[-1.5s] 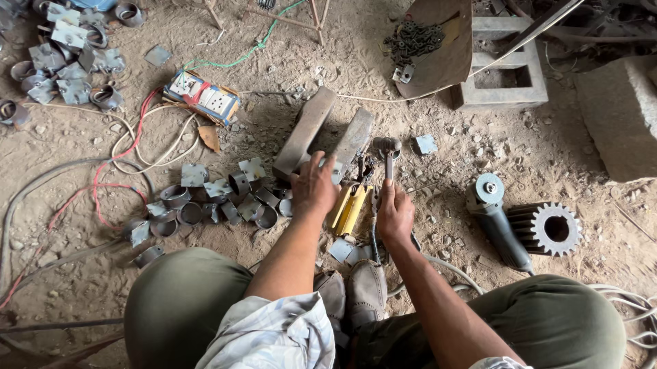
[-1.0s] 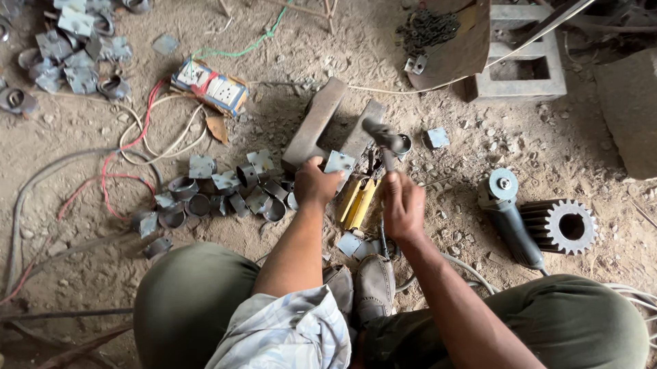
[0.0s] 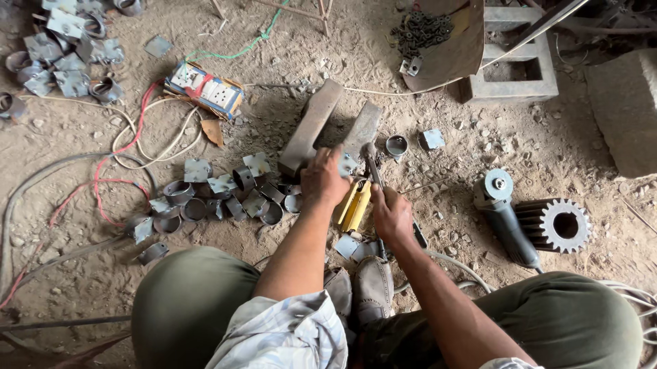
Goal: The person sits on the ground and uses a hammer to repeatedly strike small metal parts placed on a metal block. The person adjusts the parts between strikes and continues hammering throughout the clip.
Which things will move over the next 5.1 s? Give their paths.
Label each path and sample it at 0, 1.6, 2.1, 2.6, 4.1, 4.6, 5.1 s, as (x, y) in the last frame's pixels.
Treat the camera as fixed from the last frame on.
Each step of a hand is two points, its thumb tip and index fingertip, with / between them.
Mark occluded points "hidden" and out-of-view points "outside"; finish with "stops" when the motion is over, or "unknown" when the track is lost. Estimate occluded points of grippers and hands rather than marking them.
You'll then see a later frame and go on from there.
hammer: (376, 176) (370, 187) (377, 181) (352, 156) (375, 181) (376, 176) (385, 170)
metal ring bracket with square plate: (346, 164) (335, 172) (340, 173) (315, 160) (338, 168) (342, 167) (342, 164)
left hand: (344, 182)/(338, 147) (338, 176)/(323, 177) (333, 177)/(314, 169) (322, 173)/(303, 153) (342, 169)/(328, 161) (341, 171)/(323, 170) (344, 170)/(327, 163)
right hand: (377, 185)/(374, 205) (376, 192)/(369, 212) (376, 186)/(378, 191) (342, 168)/(351, 173) (380, 189)/(376, 200) (380, 180)/(376, 203) (387, 180)/(379, 203)

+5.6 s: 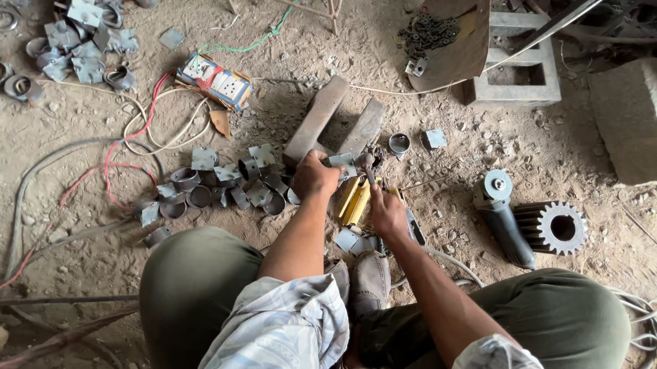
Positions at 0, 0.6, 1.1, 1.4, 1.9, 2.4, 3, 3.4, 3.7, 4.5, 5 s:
hammer: (374, 184) (397, 147) (376, 161) (371, 179) (383, 157) (382, 169) (366, 172) (381, 161) (375, 173) (381, 150) (396, 152)
left hand: (340, 171)/(325, 163) (347, 175)/(323, 139) (336, 169)/(316, 155) (336, 173)/(316, 156) (334, 173)/(322, 158) (336, 168)/(330, 156) stops
right hand: (377, 186)/(373, 209) (402, 157)/(387, 173) (384, 174)/(374, 190) (377, 184)/(373, 207) (385, 170)/(377, 192) (383, 176)/(375, 198) (371, 171)/(369, 196) (384, 171)/(375, 196) (382, 178)/(373, 200) (387, 162)/(377, 183) (394, 169)/(383, 189)

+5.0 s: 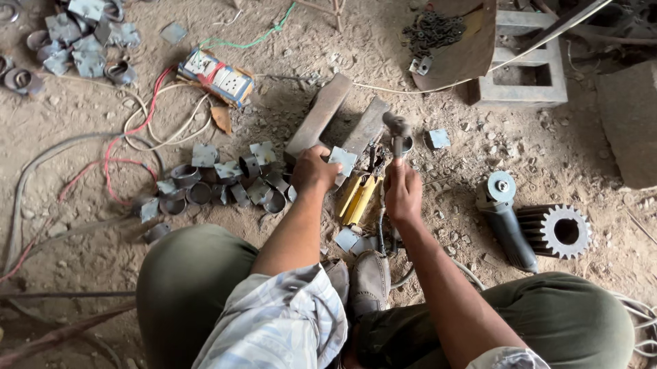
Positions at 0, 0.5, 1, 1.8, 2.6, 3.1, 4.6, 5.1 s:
hammer: (397, 150) (371, 176) (378, 162) (379, 160) (375, 181) (377, 152) (507, 145) (489, 142)
metal ring bracket with square plate: (342, 162) (342, 161) (341, 164) (340, 161) (342, 159) (340, 161) (426, 148) (426, 148)
metal ring bracket with square plate: (249, 167) (249, 167) (249, 167) (249, 167) (249, 167) (249, 167) (262, 156) (254, 158)
left hand: (339, 166)/(328, 158) (339, 163)/(330, 153) (337, 165)/(328, 161) (340, 174)/(334, 148) (339, 162)/(326, 157) (339, 164)/(323, 157) (263, 158)/(254, 145) (257, 166)/(259, 164)
right hand: (395, 167)/(384, 188) (380, 176)/(375, 198) (386, 169)/(377, 189) (381, 169)/(375, 178) (382, 183)/(376, 199) (385, 162)/(379, 183) (494, 148)/(499, 164) (476, 148)/(477, 163)

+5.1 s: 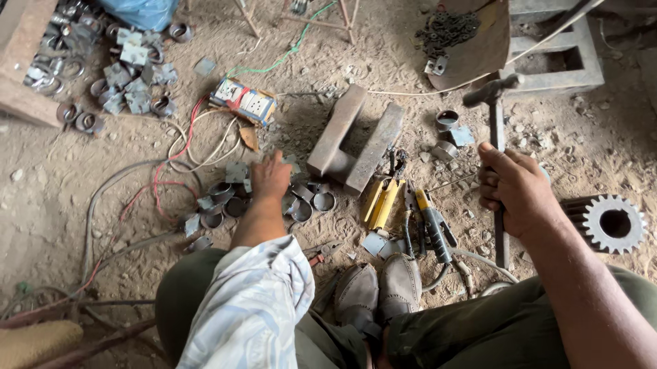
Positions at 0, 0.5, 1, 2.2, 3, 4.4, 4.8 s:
hammer: (498, 141) (486, 144) (471, 163) (405, 164) (420, 156) (402, 179) (401, 170)
metal ring bracket with square plate: (273, 169) (330, 139) (353, 163) stops
left hand: (280, 176)/(282, 174) (337, 147)/(321, 139) (359, 173)/(351, 168) (359, 171)/(346, 164) (354, 170)/(346, 164) (360, 171)/(346, 166) (358, 171)/(343, 159)
right hand: (484, 148)/(487, 163) (471, 151)/(474, 164) (456, 169)/(459, 184) (415, 179)/(409, 198) (423, 173)/(413, 192) (404, 186)/(402, 209) (407, 178)/(398, 198)

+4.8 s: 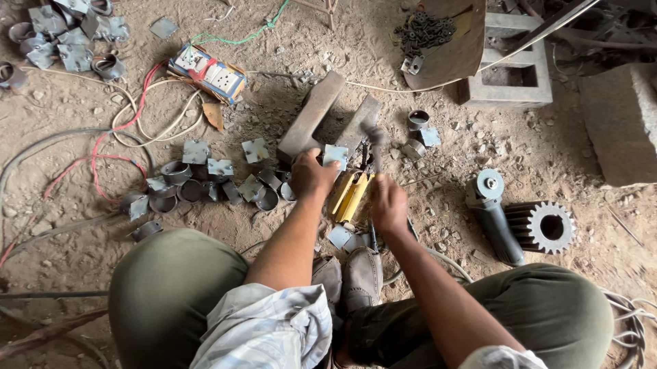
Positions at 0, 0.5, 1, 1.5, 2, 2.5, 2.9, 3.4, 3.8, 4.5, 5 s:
hammer: (378, 167) (376, 170) (388, 146) (377, 162) (374, 166) (382, 155) (372, 172) (388, 157) (382, 169) (392, 147) (389, 154)
left hand: (334, 164)/(319, 151) (335, 163)/(324, 152) (336, 166)/(327, 154) (338, 163)/(328, 150) (337, 164)/(327, 149) (331, 173)/(334, 141) (338, 168)/(321, 159) (337, 165)/(326, 160) (338, 162)/(327, 157) (341, 173)/(327, 155) (334, 163)/(323, 151)
right hand: (383, 176)/(372, 194) (381, 179)/(371, 200) (392, 161)/(380, 182) (379, 172)/(371, 193) (379, 177)/(372, 195) (388, 170)/(377, 185) (379, 182)/(373, 205) (391, 166)/(379, 184) (383, 176)/(375, 198) (394, 164)/(383, 180) (392, 166)/(375, 185)

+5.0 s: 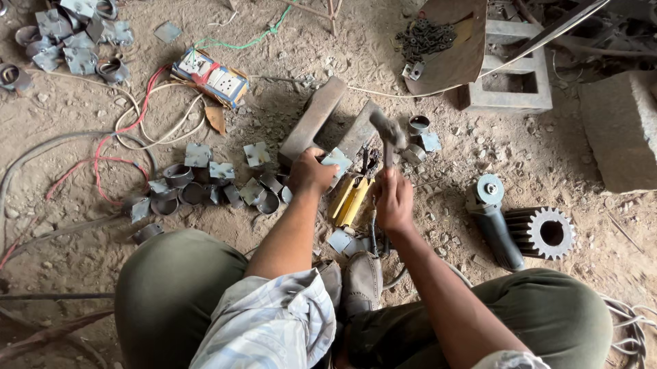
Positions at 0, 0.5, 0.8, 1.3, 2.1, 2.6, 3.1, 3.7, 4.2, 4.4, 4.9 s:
hammer: (389, 157) (365, 180) (377, 166) (384, 161) (378, 167) (364, 172) (374, 159) (389, 155) (365, 179) (372, 158) (374, 168)
right hand: (393, 169)/(376, 188) (368, 181)/(367, 206) (380, 176)/(373, 196) (381, 168)/(375, 189) (383, 174)/(372, 197) (370, 176)/(365, 198) (378, 170)/(372, 187) (391, 168)/(380, 189) (365, 179)/(367, 204) (379, 176)/(370, 190) (377, 178)/(369, 199)

